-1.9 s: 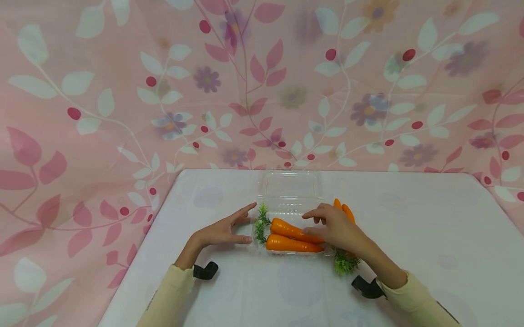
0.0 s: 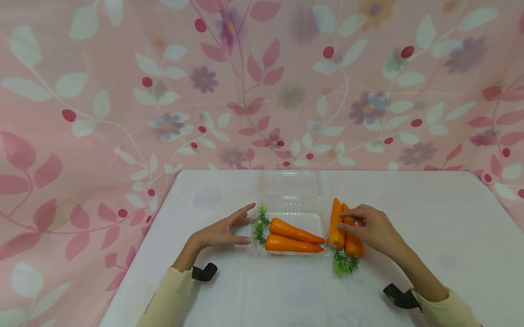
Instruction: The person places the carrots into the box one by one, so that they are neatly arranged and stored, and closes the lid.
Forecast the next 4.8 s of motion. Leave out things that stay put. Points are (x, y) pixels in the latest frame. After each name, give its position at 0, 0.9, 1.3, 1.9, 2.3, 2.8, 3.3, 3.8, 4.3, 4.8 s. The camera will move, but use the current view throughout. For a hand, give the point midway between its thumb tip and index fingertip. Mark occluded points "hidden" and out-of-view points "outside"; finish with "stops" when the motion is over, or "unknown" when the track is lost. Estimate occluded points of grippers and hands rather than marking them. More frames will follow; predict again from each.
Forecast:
orange toy carrot: (352, 234) (352, 232) (353, 232) (356, 234) (356, 234) (358, 237) (358, 237) (359, 237) (361, 236) (364, 234)
right hand: (339, 225) (348, 230) (352, 230) (355, 233) (355, 236) (357, 240) (355, 237) (358, 248) (364, 251) (368, 245)

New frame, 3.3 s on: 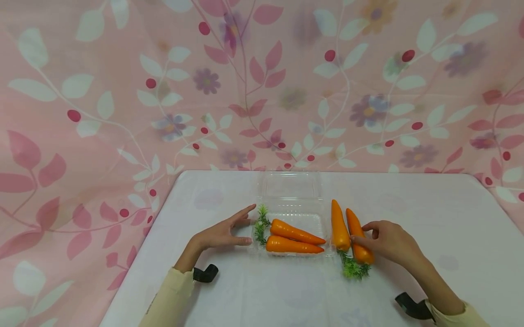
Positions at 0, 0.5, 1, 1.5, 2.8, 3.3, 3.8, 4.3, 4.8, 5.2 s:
orange toy carrot: (359, 237) (359, 237) (361, 236) (364, 234) (366, 203) (366, 198) (367, 199) (365, 205) (364, 216) (367, 222)
right hand: (356, 238) (359, 249) (365, 252) (369, 247) (376, 217) (377, 215) (378, 212) (377, 217) (378, 225) (381, 232)

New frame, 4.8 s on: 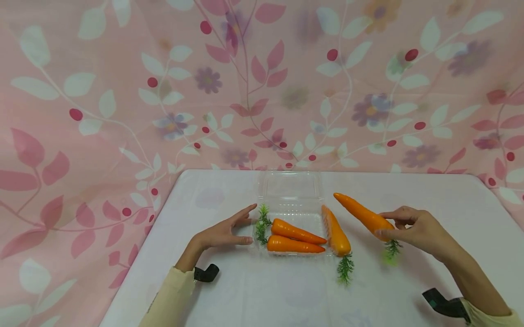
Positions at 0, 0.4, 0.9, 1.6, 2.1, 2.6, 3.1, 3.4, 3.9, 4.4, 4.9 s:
orange toy carrot: (366, 216) (368, 223) (373, 228) (378, 233) (384, 238) (391, 242) (388, 241) (386, 240) (386, 240) (387, 241) (391, 237)
right hand: (379, 226) (382, 232) (387, 235) (390, 234) (391, 233) (392, 230) (393, 227) (392, 225) (387, 226) (388, 229) (386, 235)

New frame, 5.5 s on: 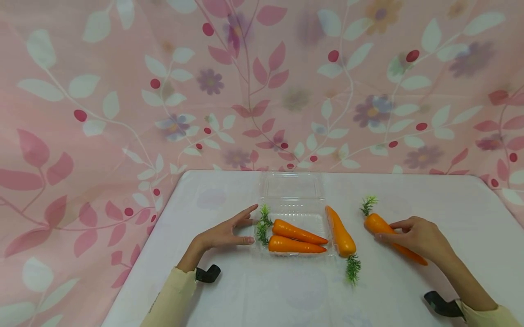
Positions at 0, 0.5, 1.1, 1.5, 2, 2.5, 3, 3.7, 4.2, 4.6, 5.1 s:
orange toy carrot: (393, 238) (388, 229) (367, 219) (352, 215) (331, 216) (315, 210) (304, 211) (298, 220) stops
right hand: (386, 236) (379, 226) (359, 217) (345, 214) (324, 214) (307, 210) (294, 211) (288, 221) (288, 223) (292, 223) (297, 217)

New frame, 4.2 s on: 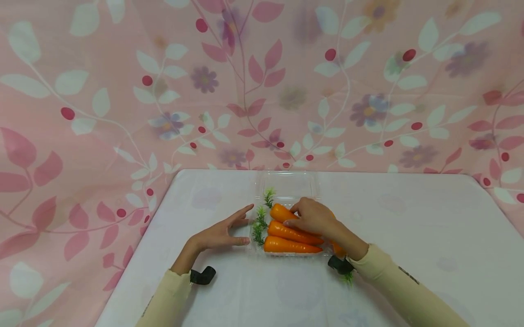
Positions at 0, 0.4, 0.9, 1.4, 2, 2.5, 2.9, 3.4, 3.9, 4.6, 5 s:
orange toy carrot: (337, 247) (337, 247) (337, 247) (337, 247) (337, 247) (337, 247) (337, 247) (337, 247) (337, 247) (336, 234) (336, 236)
right hand: (284, 223) (288, 223) (293, 217) (306, 212) (316, 209) (327, 211) (332, 215) (335, 221) (334, 228) (334, 233) (334, 235)

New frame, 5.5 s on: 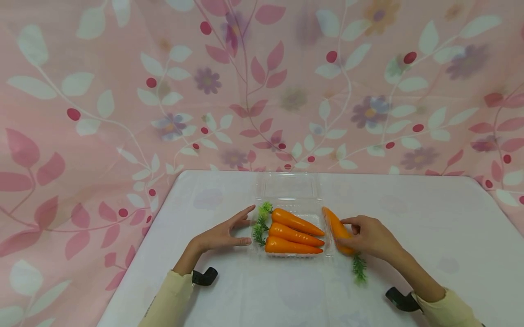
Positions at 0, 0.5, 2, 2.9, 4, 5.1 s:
orange toy carrot: (340, 232) (347, 228) (361, 229) (358, 229) (356, 230) (362, 219)
right hand: (337, 235) (347, 233) (362, 227) (362, 222) (359, 226) (360, 217)

